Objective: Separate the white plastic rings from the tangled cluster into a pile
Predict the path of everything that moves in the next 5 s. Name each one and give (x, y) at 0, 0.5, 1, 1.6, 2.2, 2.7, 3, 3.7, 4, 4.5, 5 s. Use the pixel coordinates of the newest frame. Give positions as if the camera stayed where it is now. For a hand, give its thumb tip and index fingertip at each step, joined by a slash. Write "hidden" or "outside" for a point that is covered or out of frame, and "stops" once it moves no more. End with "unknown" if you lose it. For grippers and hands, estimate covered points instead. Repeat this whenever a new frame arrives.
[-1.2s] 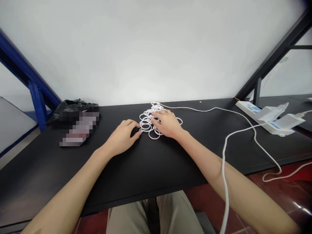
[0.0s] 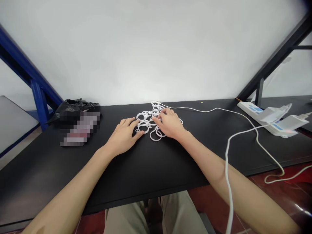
tangled cluster of white plastic rings: (155, 121) (155, 121) (157, 121) (160, 117) stops
white plastic ring: hidden (140, 126) (140, 126) (142, 127) (138, 122) (145, 121) (146, 121) (141, 116) (120, 117) stops
white plastic ring: hidden hidden hidden hidden hidden hidden hidden hidden (148, 126) (146, 128) (139, 127)
left hand: (143, 130)/(139, 121) (132, 124)/(129, 119) (129, 125)/(125, 120) (136, 127)/(138, 126) (133, 122)/(134, 120) (139, 124)/(140, 121) (140, 125)/(141, 123) (133, 120)/(134, 119) (117, 118)/(116, 117) (143, 129)/(143, 122) (136, 125)/(138, 123)
right hand: (153, 117)/(158, 120) (160, 110)/(163, 116) (172, 102)/(167, 109) (148, 126)/(147, 125) (151, 121)/(151, 122) (143, 128)/(142, 115) (144, 129)/(143, 120) (144, 128)/(145, 115) (152, 126)/(150, 121) (150, 123)/(146, 124) (148, 119)/(144, 120)

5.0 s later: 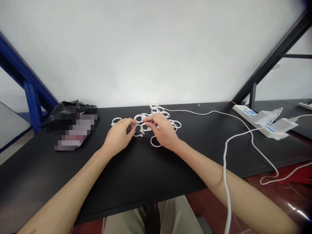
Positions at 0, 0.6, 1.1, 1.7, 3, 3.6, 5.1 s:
white plastic ring: (137, 130) (132, 127) (137, 130) (137, 130) (135, 132) (135, 133) (118, 120)
white plastic ring: (139, 119) (139, 119) (141, 121) (143, 123) hidden (121, 118) (121, 118)
left hand: (135, 127)/(136, 126) (129, 125)/(129, 124) (138, 121)/(139, 123) (137, 126)/(138, 124) (129, 127)/(132, 122) (136, 136)/(140, 128) (123, 121)/(118, 113)
right hand: (147, 122)/(143, 123) (150, 121)/(144, 117) (148, 120)/(143, 120) (142, 131)/(141, 118) (143, 134)/(143, 134) (138, 137)/(140, 133) (155, 121)/(151, 120)

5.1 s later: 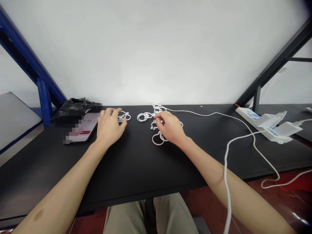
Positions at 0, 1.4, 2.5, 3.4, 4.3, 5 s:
white plastic ring: (158, 139) (151, 142) (138, 127) (143, 125) (134, 122) (115, 122)
left hand: (127, 119)/(123, 111) (155, 151)/(148, 147) (140, 121)/(142, 125) (146, 130)/(146, 120) (139, 125)/(137, 118) (161, 144)/(162, 145)
right hand: (158, 120)/(154, 119) (151, 126)/(150, 127) (146, 128)/(143, 123) (149, 125)/(145, 121) (153, 121)/(151, 120) (155, 119)/(155, 124)

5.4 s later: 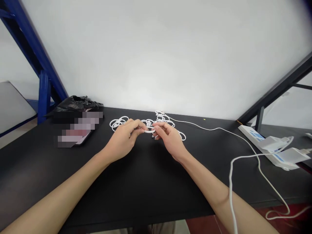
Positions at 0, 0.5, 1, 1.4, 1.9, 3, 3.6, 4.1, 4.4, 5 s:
white plastic ring: (149, 129) (148, 136) (124, 133) (106, 131) stops
white plastic ring: hidden hidden (158, 132) (157, 132) (150, 134) (148, 136) (129, 134) (114, 132) stops
white plastic ring: hidden hidden hidden hidden hidden hidden hidden (152, 131) (149, 136) (138, 131)
left hand: (143, 129)/(146, 132) (150, 140)/(146, 143) (131, 129)/(129, 124) (143, 136)/(143, 134) (147, 136)/(147, 135) (149, 142)/(148, 143) (124, 127)/(122, 129) (145, 139)/(146, 131) (143, 135)/(143, 131) (136, 127)/(137, 128)
right hand: (155, 126)/(152, 127) (151, 131)/(151, 132) (154, 135)/(156, 131) (154, 134)/(155, 134) (154, 129)/(151, 131) (153, 132)/(148, 134) (155, 136)/(149, 134) (153, 131)/(148, 125) (152, 133)/(148, 126) (149, 140)/(146, 132)

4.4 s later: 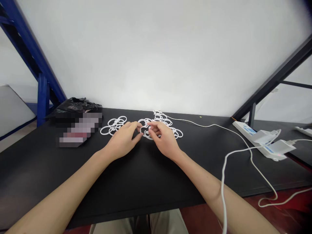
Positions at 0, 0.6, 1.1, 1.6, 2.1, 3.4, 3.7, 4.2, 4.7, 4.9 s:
white plastic ring: (148, 133) (137, 130) (136, 131) (144, 136) (146, 136) (144, 132) (144, 130) (142, 136) (144, 137) (146, 137)
left hand: (142, 133)/(142, 129) (134, 126)/(135, 127) (134, 126)/(136, 128) (141, 133)/(146, 130) (149, 142)/(150, 135) (143, 131)/(144, 134) (141, 128)/(143, 133) (144, 131)/(146, 133) (144, 133)/(148, 135) (149, 137)/(150, 135)
right hand: (150, 130)/(146, 125) (147, 137)/(144, 131) (148, 134)/(150, 133) (145, 134)/(144, 133) (148, 132)/(147, 136) (145, 137)/(144, 137) (148, 134)/(145, 127) (146, 132)/(147, 133) (147, 131)/(147, 135) (150, 131)/(148, 135)

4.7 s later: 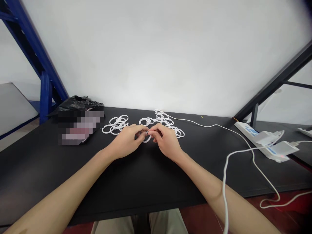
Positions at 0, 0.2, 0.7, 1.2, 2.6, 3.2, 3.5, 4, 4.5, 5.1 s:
white plastic ring: (146, 136) (148, 136) (135, 125) hidden hidden hidden hidden hidden hidden hidden
white plastic ring: (143, 122) (143, 122) (143, 122) (143, 122) (144, 124) (149, 130) (150, 131) (129, 119) hidden hidden
left hand: (146, 132)/(150, 134) (151, 137)/(152, 134) (139, 128)/(138, 120) (137, 128)/(139, 119) (140, 126)/(142, 130) (150, 135)/(149, 136) (150, 137)/(149, 139) (133, 123)/(131, 126) (142, 132)/(142, 124) (148, 136)/(147, 123)
right hand: (149, 131)/(149, 135) (152, 130)/(150, 135) (153, 128)/(153, 126) (154, 134)/(157, 131) (157, 130)/(156, 126) (152, 128)/(151, 128) (152, 128)/(151, 131) (156, 127)/(154, 125) (156, 130)/(154, 130) (149, 131)/(150, 129)

